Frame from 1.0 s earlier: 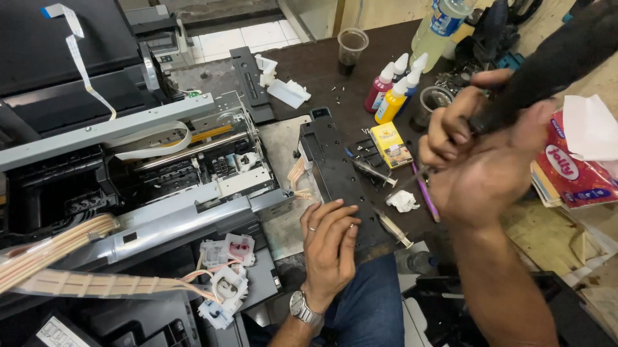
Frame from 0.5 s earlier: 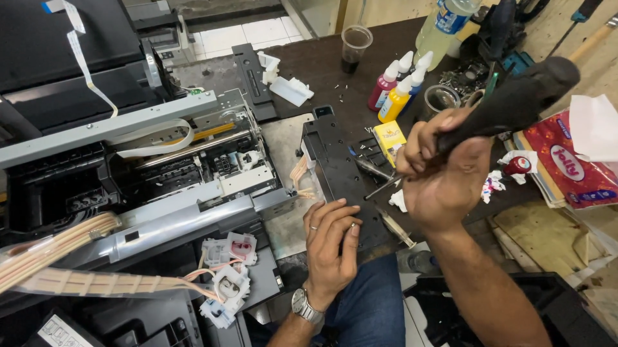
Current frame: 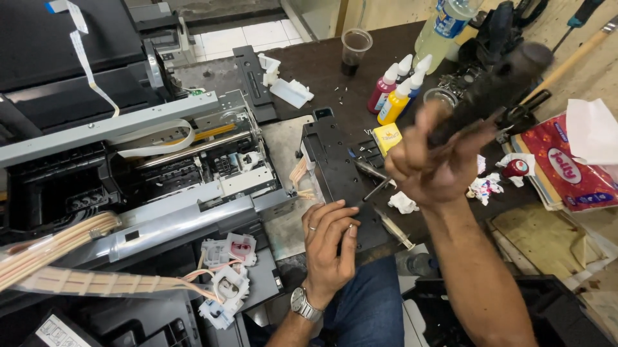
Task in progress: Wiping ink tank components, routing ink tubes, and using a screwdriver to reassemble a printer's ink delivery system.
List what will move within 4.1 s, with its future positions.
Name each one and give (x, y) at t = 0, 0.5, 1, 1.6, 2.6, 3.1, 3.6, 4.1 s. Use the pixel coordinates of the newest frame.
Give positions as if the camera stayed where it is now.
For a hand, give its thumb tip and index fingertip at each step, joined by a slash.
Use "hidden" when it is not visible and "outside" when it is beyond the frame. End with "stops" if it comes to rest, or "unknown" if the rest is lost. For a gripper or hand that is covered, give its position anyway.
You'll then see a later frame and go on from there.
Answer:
black-handled screwdriver: (454, 123) (435, 112) (435, 109) (436, 120) (452, 119) (421, 164) (399, 211) (405, 187)
ink-stained plastic syringe: (396, 229) (396, 229) (396, 229) (396, 229) (396, 229) (396, 229) (403, 223) (402, 202)
left hand: (351, 226)/(358, 225) (353, 226)/(360, 225) (352, 228)/(359, 222) (352, 220)/(358, 211) (333, 219)/(338, 213) (372, 256)/(383, 251) (397, 269)/(404, 254) (395, 214)/(392, 213)
right hand: (480, 137)/(423, 135) (409, 145)/(408, 137) (398, 155)/(394, 134) (380, 169)/(391, 149) (392, 166)/(392, 114) (402, 202)/(402, 202) (398, 234)/(405, 226) (405, 212)/(416, 199)

